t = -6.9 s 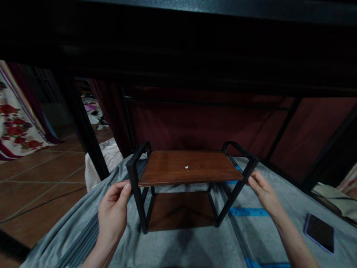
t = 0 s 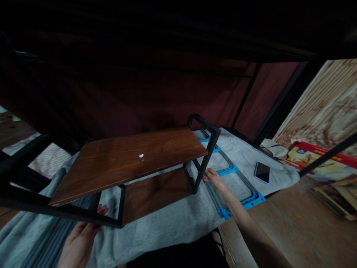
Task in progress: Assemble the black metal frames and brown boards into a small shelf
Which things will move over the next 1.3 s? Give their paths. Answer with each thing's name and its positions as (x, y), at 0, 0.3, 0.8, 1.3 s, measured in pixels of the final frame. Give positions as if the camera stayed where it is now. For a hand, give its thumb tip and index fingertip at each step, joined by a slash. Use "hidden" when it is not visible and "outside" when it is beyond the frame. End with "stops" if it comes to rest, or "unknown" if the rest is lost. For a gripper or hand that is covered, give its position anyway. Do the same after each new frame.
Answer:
left hand: (101, 216)/(101, 212) (110, 228)/(109, 224) (118, 230)/(119, 226) (106, 232)/(108, 227)
right hand: (204, 171)/(204, 173) (203, 181)/(202, 182) (197, 187)/(197, 189) (199, 188)/(200, 189)

